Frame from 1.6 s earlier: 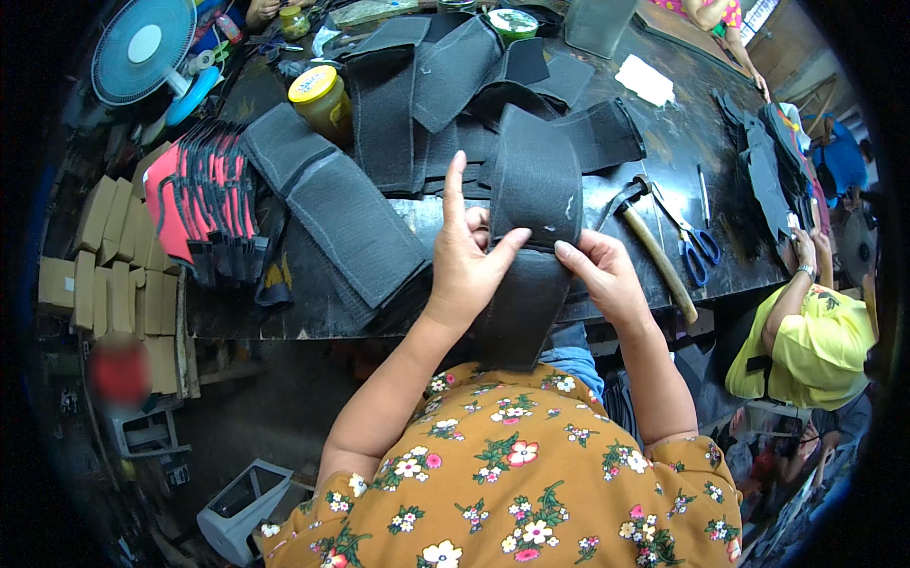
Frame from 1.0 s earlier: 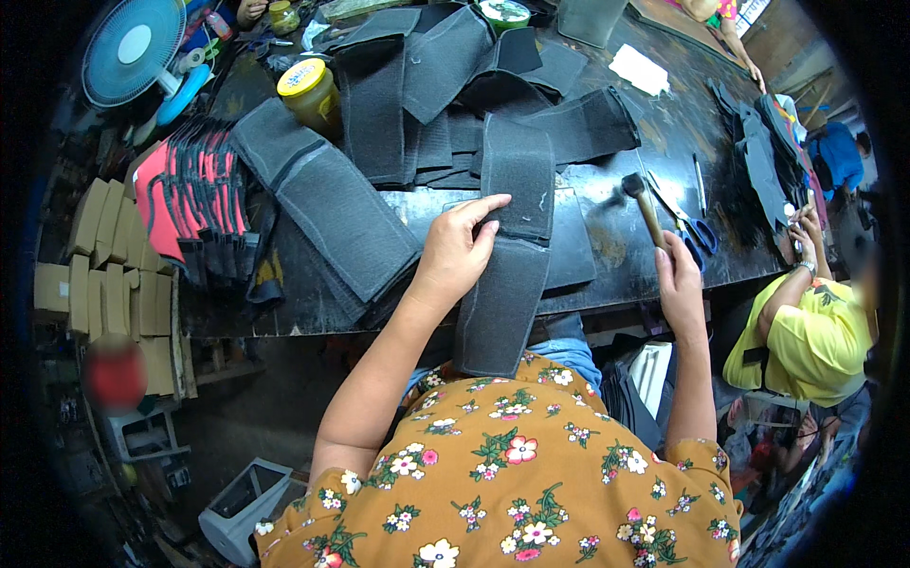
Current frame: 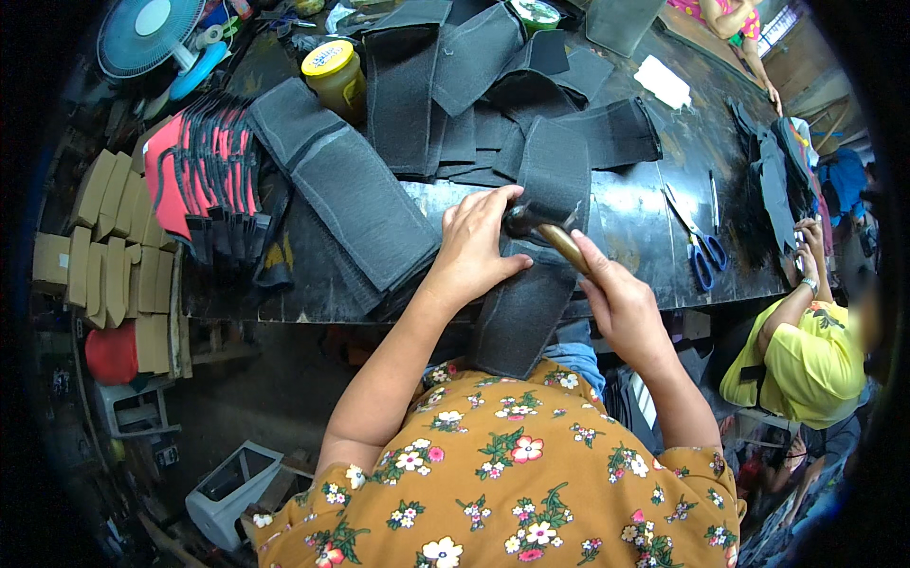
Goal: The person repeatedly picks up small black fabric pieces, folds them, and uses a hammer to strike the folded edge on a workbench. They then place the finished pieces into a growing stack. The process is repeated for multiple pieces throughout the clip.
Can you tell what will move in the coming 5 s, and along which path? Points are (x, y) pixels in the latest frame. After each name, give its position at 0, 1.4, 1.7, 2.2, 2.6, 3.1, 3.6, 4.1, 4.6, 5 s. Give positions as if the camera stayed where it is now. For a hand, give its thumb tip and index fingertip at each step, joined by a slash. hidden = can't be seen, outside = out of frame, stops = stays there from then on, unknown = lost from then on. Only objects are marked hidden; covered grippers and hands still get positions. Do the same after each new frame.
wooden-handled hammer: (566, 248) (623, 283) (631, 276) (649, 244) (658, 249) stops
black fabric piece: (540, 250) (544, 243) (549, 241) (572, 239) (551, 244) (342, 166) (352, 186) (345, 175) stops
black fabric piece: (619, 133) (619, 133) (619, 133) (619, 133) (619, 133) (619, 133) (619, 133) (608, 128) (598, 174) (577, 204)
left hand: (523, 264)/(517, 191) (523, 261)/(534, 203) (532, 256)/(537, 200) (571, 266)/(578, 196) (537, 239)/(522, 166) (294, 140)/(276, 106) (369, 161)/(340, 119) (463, 172)/(439, 113) (551, 187)/(533, 173) (578, 211)/(574, 180)
right hand: (586, 286)/(579, 231) (638, 314)/(638, 271) (645, 304)/(642, 263) (643, 271)/(662, 225) (583, 277)/(571, 236) (475, 324)/(459, 293) (577, 239)/(569, 224) (656, 148)/(660, 131) (637, 170)/(639, 149) (623, 191)/(642, 152)

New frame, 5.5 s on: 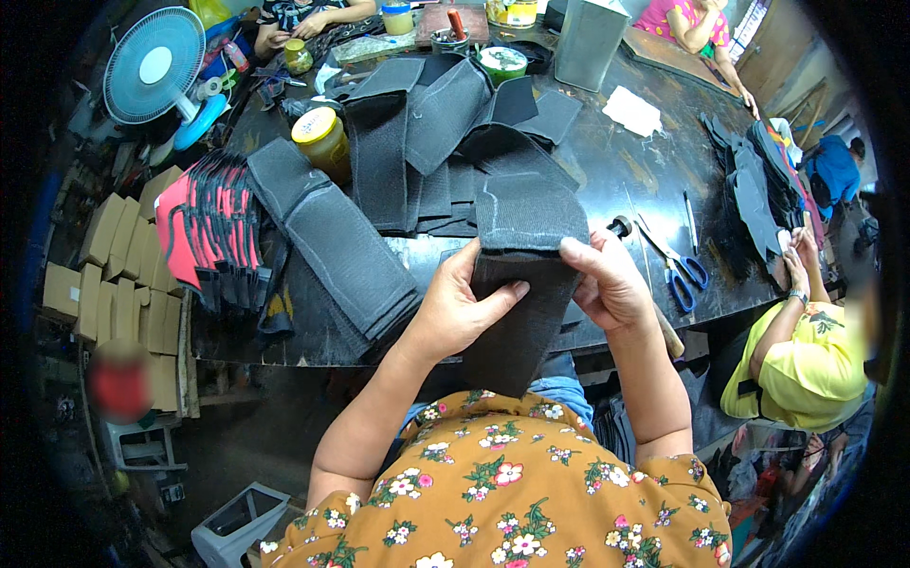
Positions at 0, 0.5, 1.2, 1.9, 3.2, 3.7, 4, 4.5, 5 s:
wooden-handled hammer: (651, 298) (651, 298) (651, 298) (651, 298) (531, 294) (615, 277) (621, 265) (630, 276) (630, 276)
black fabric piece: (526, 263) (517, 279) (523, 275) (532, 273) (517, 283) (510, 273) (526, 281) (314, 207) (338, 230)
left hand: (527, 288)/(525, 245) (525, 309)/(522, 282) (504, 268)/(509, 272) (507, 273)/(492, 227) (515, 307)/(487, 239) (512, 290)/(483, 234) (509, 284)/(494, 209) (284, 180)/(247, 156) (364, 213)/(342, 184)
right hand: (566, 249)/(544, 230) (541, 299)/(532, 267) (550, 275)/(535, 271) (558, 283)/(568, 290) (558, 324)/(549, 277) (619, 301)/(618, 262) (621, 284)/(638, 241) (376, 236)/(378, 206) (410, 143)/(425, 124)

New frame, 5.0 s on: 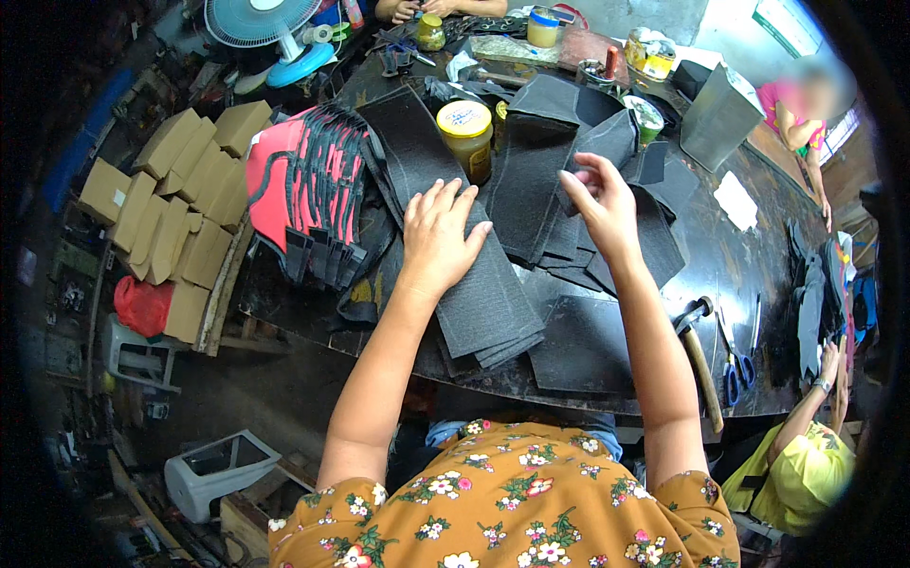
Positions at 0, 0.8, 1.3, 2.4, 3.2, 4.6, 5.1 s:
wooden-handled hammer: (698, 361) (698, 361) (698, 361) (699, 358) (648, 367) (703, 339) (729, 375)
black fabric piece: (603, 153) (626, 296) (632, 327) (617, 343) (608, 343) (451, 233) (457, 240)
left hand: (486, 226)/(470, 188) (627, 314)/(628, 286) (627, 360)/(631, 329) (608, 334)/(611, 263) (593, 363)/(595, 289) (400, 186)/(376, 152) (476, 215)/(445, 163)
right hand: (560, 176)/(574, 159) (655, 332)/(641, 287) (640, 365)/(634, 324) (688, 360)/(696, 344) (651, 397)/(663, 357) (703, 364)/(714, 335) (648, 180)/(632, 139)

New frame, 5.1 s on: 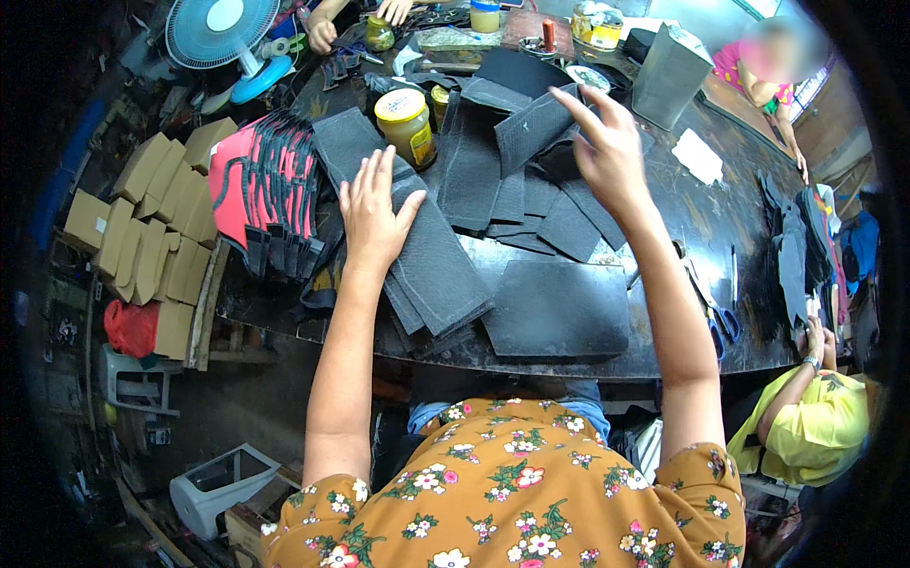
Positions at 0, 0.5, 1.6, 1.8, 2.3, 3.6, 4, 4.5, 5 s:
wooden-handled hammer: (680, 270) (680, 270) (680, 270) (680, 270) (680, 270) (680, 270) (680, 270) (698, 317) (628, 329)
black fabric piece: (537, 128) (662, 86) (612, 277) (602, 286) (583, 303) (588, 307) (588, 304) (582, 303) (580, 307)
left hand: (422, 195)/(387, 149) (509, 197)/(444, 122) (608, 308)/(616, 276) (598, 302)/(601, 262) (586, 321)/(588, 289) (580, 308)/(565, 264) (571, 296)/(586, 260) (556, 298)/(570, 262) (559, 331)/(562, 258)
right hand: (587, 137)/(560, 98) (695, 62)/(686, 51) (676, 280)/(687, 249) (655, 292)/(618, 263) (603, 319)/(593, 283) (601, 317)/(592, 298) (629, 318)/(632, 314) (673, 349)/(684, 324) (621, 367)/(627, 326)

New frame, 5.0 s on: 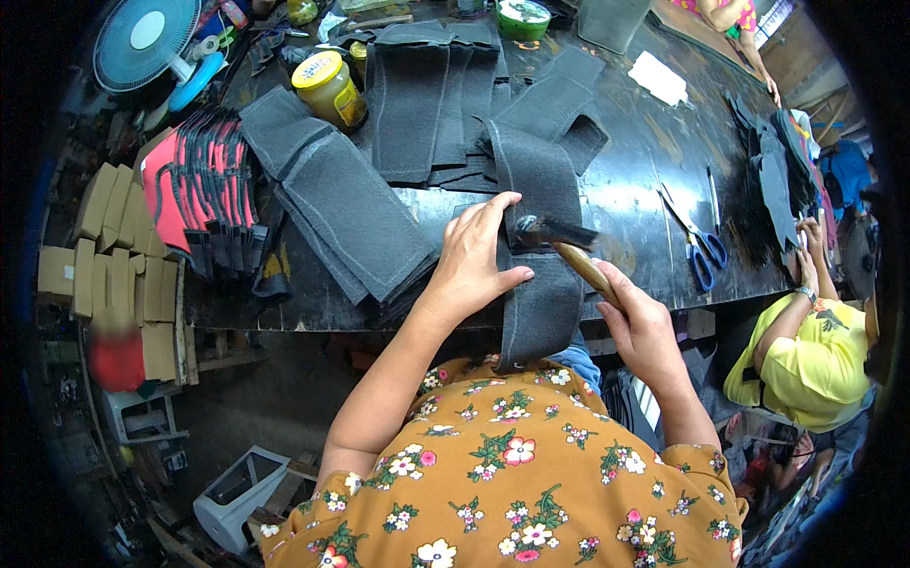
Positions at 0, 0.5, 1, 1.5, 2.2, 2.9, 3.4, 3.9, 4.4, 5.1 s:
wooden-handled hammer: (583, 267) (599, 272) (636, 271) (650, 230) (676, 252) stops
black fabric piece: (542, 247) (540, 249) (550, 245) (314, 130) (341, 192) (332, 189) stops
black fabric piece: (543, 108) (543, 108) (543, 108) (543, 108) (537, 123) (567, 146) (572, 141) (568, 226) (544, 218) (541, 222)
left hand: (525, 275)/(515, 196) (526, 273)/(513, 193) (531, 258)/(524, 193) (282, 128)/(244, 91) (359, 161)/(329, 122) (538, 188)/(520, 142) (557, 215)/(537, 166) (567, 244)/(561, 206) (518, 149)/(533, 159) (538, 196)/(538, 179)
right hand: (598, 308)/(599, 262) (611, 310)/(611, 264) (643, 312)/(649, 267) (670, 262)/(674, 228) (575, 132)/(574, 140) (586, 171)/(595, 131) (606, 162)/(576, 156) (578, 234)/(563, 182) (565, 164)/(545, 162) (564, 198)/(554, 179)

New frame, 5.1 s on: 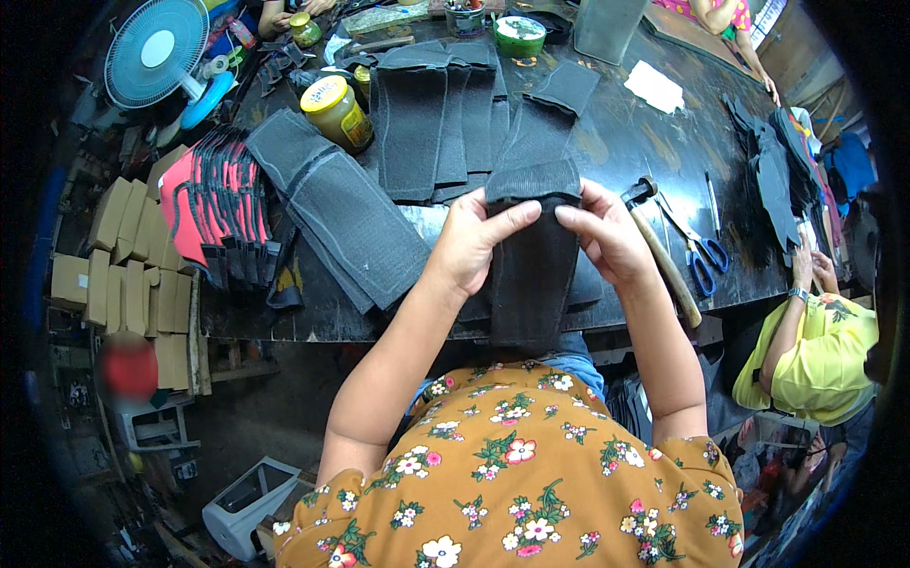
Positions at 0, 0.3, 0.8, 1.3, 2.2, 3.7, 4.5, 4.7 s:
wooden-handled hammer: (660, 253) (660, 253) (660, 253) (660, 253) (605, 273) (653, 225) (627, 210) hidden
black fabric piece: (533, 234) (532, 252) (539, 257) (540, 257) (536, 254) (312, 181) (340, 189) (340, 189)
black fabric piece: (549, 116) (549, 116) (549, 116) (549, 116) (549, 116) (549, 116) (545, 129) (562, 240)
left hand: (533, 210)/(534, 193) (541, 263)/(540, 226) (520, 247)/(536, 237) (528, 239)/(511, 197) (529, 270)/(523, 202) (306, 167)/(274, 143) (361, 187)/(325, 146) (504, 213)/(482, 169)
right hand: (558, 211)/(549, 193) (550, 251)/(537, 221) (576, 243)/(554, 227) (569, 246)/(552, 233) (626, 309)/(627, 264) (665, 255)/(667, 220) (579, 114)/(585, 117) (593, 191)/(593, 158)

